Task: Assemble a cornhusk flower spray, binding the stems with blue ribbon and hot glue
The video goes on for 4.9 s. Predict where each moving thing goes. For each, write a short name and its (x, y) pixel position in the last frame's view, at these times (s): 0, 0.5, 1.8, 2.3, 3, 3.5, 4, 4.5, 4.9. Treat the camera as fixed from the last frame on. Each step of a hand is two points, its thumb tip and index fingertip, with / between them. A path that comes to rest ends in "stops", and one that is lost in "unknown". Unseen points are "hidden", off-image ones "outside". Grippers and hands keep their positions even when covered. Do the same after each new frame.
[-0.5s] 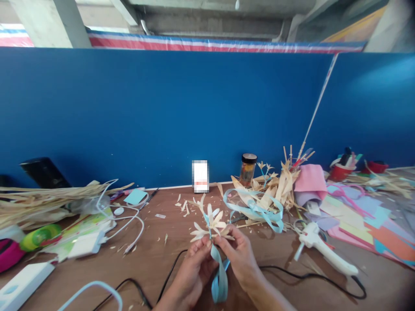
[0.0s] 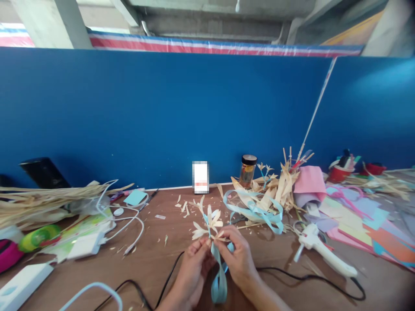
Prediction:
left hand: (212, 240)/(212, 242) (213, 240)/(214, 240) (210, 241)/(206, 239) (216, 245)/(214, 244) (219, 247)/(217, 250) (218, 246)/(217, 252) (220, 247)/(218, 255) (223, 249)/(221, 257) (218, 246)/(219, 245)
right hand: (217, 241)/(218, 243) (218, 238)/(220, 228) (232, 228)/(231, 220) (225, 238)/(223, 229) (227, 232)/(223, 230) (227, 231)/(222, 230) (226, 233)/(220, 234) (228, 233)/(220, 234) (230, 236)/(226, 224)

